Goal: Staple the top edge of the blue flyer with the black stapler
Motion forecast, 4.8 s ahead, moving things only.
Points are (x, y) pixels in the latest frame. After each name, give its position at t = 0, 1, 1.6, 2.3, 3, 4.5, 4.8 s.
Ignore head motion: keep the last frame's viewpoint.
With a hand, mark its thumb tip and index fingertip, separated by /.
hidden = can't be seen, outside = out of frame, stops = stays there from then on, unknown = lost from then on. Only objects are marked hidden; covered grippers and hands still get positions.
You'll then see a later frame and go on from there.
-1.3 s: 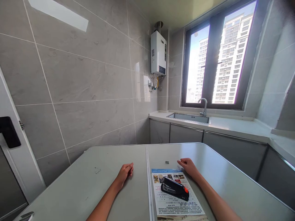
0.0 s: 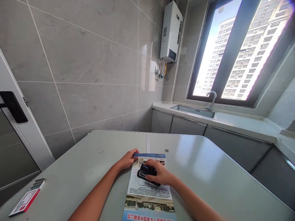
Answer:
blue printed flyer: (149, 186) (130, 189) (130, 189) (130, 189) (130, 189) (128, 187) (128, 187)
black stapler: (149, 174) (131, 173) stops
small strip of staples: (167, 150) (167, 150) (167, 151) (144, 147) (138, 148) stops
left hand: (138, 158)/(138, 157) (125, 157)/(126, 156) (130, 158)/(130, 158) (129, 156)/(130, 156) (130, 156)/(132, 156) (130, 152)/(130, 155) (130, 152)/(129, 154)
right hand: (147, 178)/(145, 170) (156, 161)/(153, 157) (169, 153)/(167, 153) (146, 148)/(145, 146) (168, 151)/(167, 153) (147, 176)/(145, 174) (147, 178)/(143, 177)

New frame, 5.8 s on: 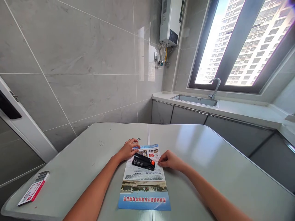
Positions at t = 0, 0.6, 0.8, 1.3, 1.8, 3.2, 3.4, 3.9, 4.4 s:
blue printed flyer: (144, 175) (147, 175) (147, 175) (152, 174) stops
black stapler: (144, 162) (146, 162) (146, 161) (150, 160) (154, 154) (154, 154) (153, 154) (152, 154) (152, 151)
left hand: (138, 150)/(141, 148) (137, 155)/(143, 151) (137, 155)/(143, 151) (140, 156)/(141, 155) (140, 158)/(140, 157) (144, 161)/(143, 157) (144, 161)/(142, 157) (144, 161)/(143, 157) (142, 149)/(144, 145)
right hand: (160, 165)/(158, 166) (156, 161)/(156, 159) (149, 171)/(149, 161) (154, 166)/(156, 162) (158, 157)/(156, 153) (165, 151)/(173, 154) (164, 151)/(173, 155) (155, 157)/(154, 152) (160, 156)/(154, 152)

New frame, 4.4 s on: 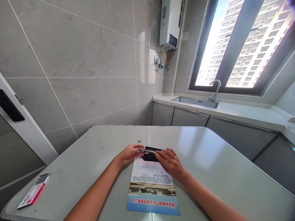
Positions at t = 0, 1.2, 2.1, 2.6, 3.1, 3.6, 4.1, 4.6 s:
black stapler: (153, 154) (154, 160) (154, 161) (154, 161) (155, 162) (155, 162) (154, 162) (155, 157)
small strip of staples: (139, 141) (139, 141) (139, 141) (139, 141) (139, 142) (176, 143) stops
left hand: (142, 151)/(144, 147) (138, 143)/(139, 142) (145, 149)/(144, 148) (147, 153)/(147, 151) (137, 146)/(139, 142) (135, 147)/(139, 144) (133, 147)/(136, 148) (140, 144)/(142, 147)
right hand: (160, 159)/(154, 155) (156, 162)/(156, 157) (155, 164)/(153, 154) (153, 170)/(149, 154) (173, 146)/(172, 141) (177, 145)/(176, 143) (157, 160)/(153, 150) (156, 161)/(153, 153)

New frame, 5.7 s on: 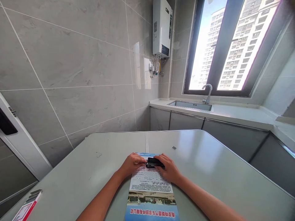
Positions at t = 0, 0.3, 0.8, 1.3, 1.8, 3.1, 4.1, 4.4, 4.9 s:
black stapler: (155, 163) (155, 163) (159, 160) (157, 169) (174, 148) (168, 156) (166, 156) (166, 154) (173, 154)
left hand: (146, 165)/(148, 163) (147, 165)/(148, 164) (143, 163)/(146, 161) (152, 173)/(149, 167) (147, 169)/(151, 160) (148, 176)/(150, 163) stops
right hand: (158, 166)/(154, 160) (158, 166)/(154, 160) (158, 163)/(157, 156) (157, 172)/(154, 162) (172, 150)/(172, 145) (167, 157)/(160, 151) (166, 158)/(161, 155) (168, 157)/(161, 152) (178, 158)/(176, 155)

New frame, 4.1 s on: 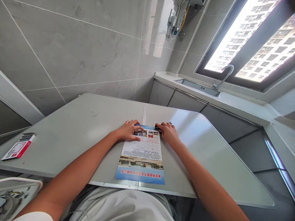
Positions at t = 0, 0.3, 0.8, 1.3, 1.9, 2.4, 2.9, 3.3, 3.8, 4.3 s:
blue printed flyer: (142, 153) (142, 153) (142, 153) (142, 153) (162, 152) (169, 151) stops
black stapler: (159, 128) (160, 126) (166, 128) (148, 134) (158, 140) (167, 141) stops
left hand: (140, 141)/(144, 131) (140, 141)/(144, 131) (140, 140)/(144, 130) (135, 120)/(136, 120) (132, 122)/(133, 123) stops
right hand: (161, 129)/(155, 126) (162, 129)/(157, 124) (171, 132)/(170, 129) (153, 138)/(156, 136) (164, 147)/(162, 140) (174, 148)/(168, 139) (182, 126)/(185, 130) (186, 128)/(186, 131) stops

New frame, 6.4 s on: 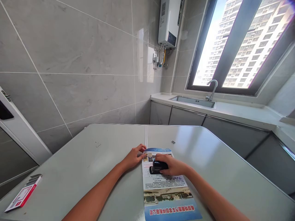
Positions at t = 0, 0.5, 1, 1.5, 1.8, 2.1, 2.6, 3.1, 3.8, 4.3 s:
blue printed flyer: (165, 182) (156, 180) (126, 183) (121, 184) stops
black stapler: (159, 168) (153, 166) (128, 168) (122, 167) stops
small strip of staples: (173, 142) (173, 142) (173, 142) (173, 142) (173, 142) (170, 142) (146, 138) (126, 140) stops
left hand: (146, 154)/(147, 151) (137, 152)/(139, 149) (122, 153)/(124, 150) (118, 148)/(119, 147) (122, 145)/(121, 147) (125, 149)/(124, 150) (126, 149)/(124, 150) (126, 148)/(124, 150) (126, 149)/(124, 151) (129, 149)/(128, 150)
right hand: (162, 172)/(156, 167) (158, 172)/(153, 166) (133, 175)/(127, 164) (132, 162)/(130, 153) (171, 140)/(169, 139) (174, 144)/(170, 143) (147, 138)/(145, 139) (126, 141)/(127, 140) (173, 149)/(176, 154) (171, 149)/(175, 153)

